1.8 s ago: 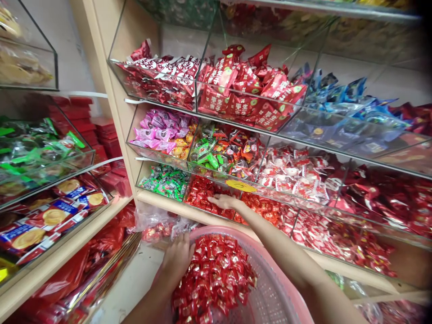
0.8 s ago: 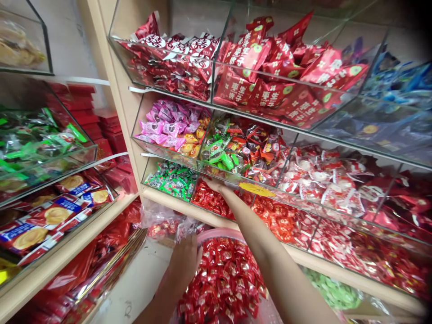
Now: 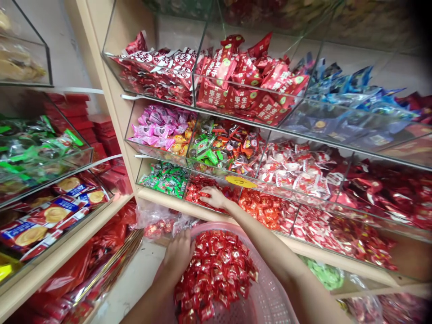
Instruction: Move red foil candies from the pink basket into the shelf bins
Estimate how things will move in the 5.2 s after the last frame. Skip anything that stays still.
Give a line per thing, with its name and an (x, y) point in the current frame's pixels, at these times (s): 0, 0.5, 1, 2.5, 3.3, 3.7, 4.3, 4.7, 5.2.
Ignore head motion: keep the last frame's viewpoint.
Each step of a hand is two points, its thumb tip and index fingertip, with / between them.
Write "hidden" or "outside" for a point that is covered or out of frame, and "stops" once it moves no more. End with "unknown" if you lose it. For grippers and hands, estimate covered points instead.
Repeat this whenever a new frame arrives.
pink plastic basket: (228, 290) (235, 295) (232, 303) (230, 321) (229, 323) (229, 322) (229, 322) (230, 323) (229, 318)
right hand: (200, 199)/(198, 195) (217, 188)/(217, 184) (216, 204)/(217, 197) (216, 221)/(215, 214) (211, 308)/(204, 303) (208, 307)/(204, 296) (202, 309)/(195, 278) (207, 317)/(205, 302) (203, 307)/(203, 285)

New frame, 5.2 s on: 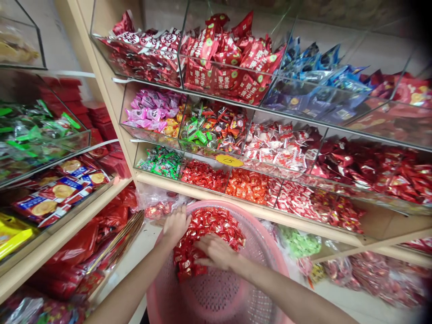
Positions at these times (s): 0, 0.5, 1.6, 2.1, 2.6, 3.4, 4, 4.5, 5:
handful of red foil candies: (202, 249) (210, 179) hidden hidden hidden hidden hidden hidden hidden
handful of red foil candies: hidden hidden hidden hidden hidden hidden hidden (200, 240) (199, 226)
right hand: (196, 262)/(196, 248) (210, 180)/(206, 173) (196, 179)/(195, 175) (196, 181)/(195, 172) unknown

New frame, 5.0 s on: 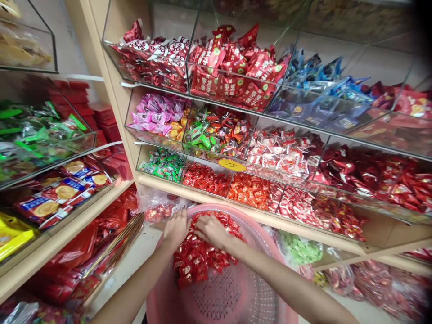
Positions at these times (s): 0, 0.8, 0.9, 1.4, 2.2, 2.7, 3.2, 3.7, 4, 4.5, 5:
handful of red foil candies: (200, 230) (206, 187) (206, 188) hidden hidden hidden hidden hidden hidden hidden hidden
handful of red foil candies: hidden hidden hidden hidden (211, 234) (210, 233) (210, 232) (219, 188) (217, 187) hidden hidden
right hand: (196, 233)/(197, 231) (204, 188)/(201, 187) (204, 188)/(202, 187) (205, 189)/(205, 183) (207, 237)/(207, 236) (208, 238)/(206, 238) (206, 235)/(206, 234) (214, 187)/(217, 186) (215, 187)/(215, 185) (211, 184)/(217, 176) (211, 184)/(214, 176)

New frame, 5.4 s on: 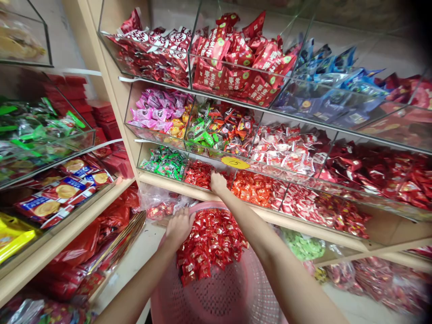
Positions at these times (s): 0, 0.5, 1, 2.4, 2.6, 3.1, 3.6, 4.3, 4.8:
right hand: (214, 181)/(212, 174) (213, 182)/(213, 175) (213, 181)/(214, 176) (209, 264)/(205, 256) (217, 266)/(213, 257) (213, 257)/(208, 255) (215, 254)/(214, 250) (213, 255)/(210, 251) (214, 259)/(212, 257)

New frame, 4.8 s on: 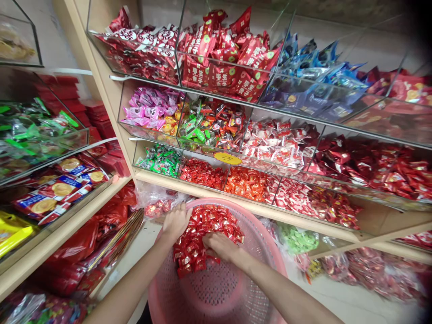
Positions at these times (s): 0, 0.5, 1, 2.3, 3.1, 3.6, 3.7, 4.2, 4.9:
handful of red foil candies: (209, 244) (213, 197) (214, 181) hidden hidden hidden hidden hidden hidden
handful of red foil candies: hidden hidden hidden hidden hidden hidden hidden (210, 229) (203, 236)
right hand: (209, 252)/(207, 251) (208, 199)/(208, 196) (211, 185)/(211, 181) (209, 185)/(207, 178) (209, 237)/(200, 226) (204, 252)/(194, 245) (204, 250)/(194, 244) (205, 237)/(200, 226) (198, 242)/(198, 234)

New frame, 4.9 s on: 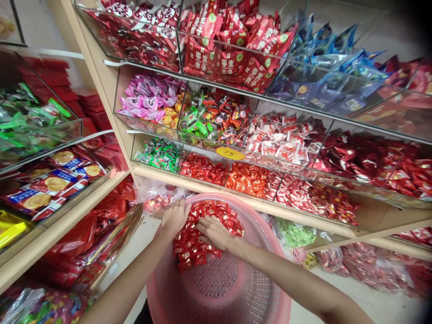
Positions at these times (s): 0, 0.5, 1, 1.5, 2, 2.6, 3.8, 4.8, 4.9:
pink plastic basket: (219, 265) (219, 260) (218, 260) (215, 260) (216, 263) (219, 262) (218, 262) (215, 256) (215, 256)
handful of red foil candies: (204, 232) (210, 177) (209, 176) hidden hidden hidden hidden hidden hidden
handful of red foil candies: hidden hidden hidden hidden hidden hidden (214, 207) (203, 172) (203, 172)
right hand: (198, 237)/(198, 230) (207, 179)/(205, 176) (206, 183)/(205, 180) (200, 179)/(204, 176) (197, 178)/(204, 177) (204, 179)/(208, 176) (209, 211)/(209, 208) (203, 174)/(195, 170) (202, 174)/(196, 169)

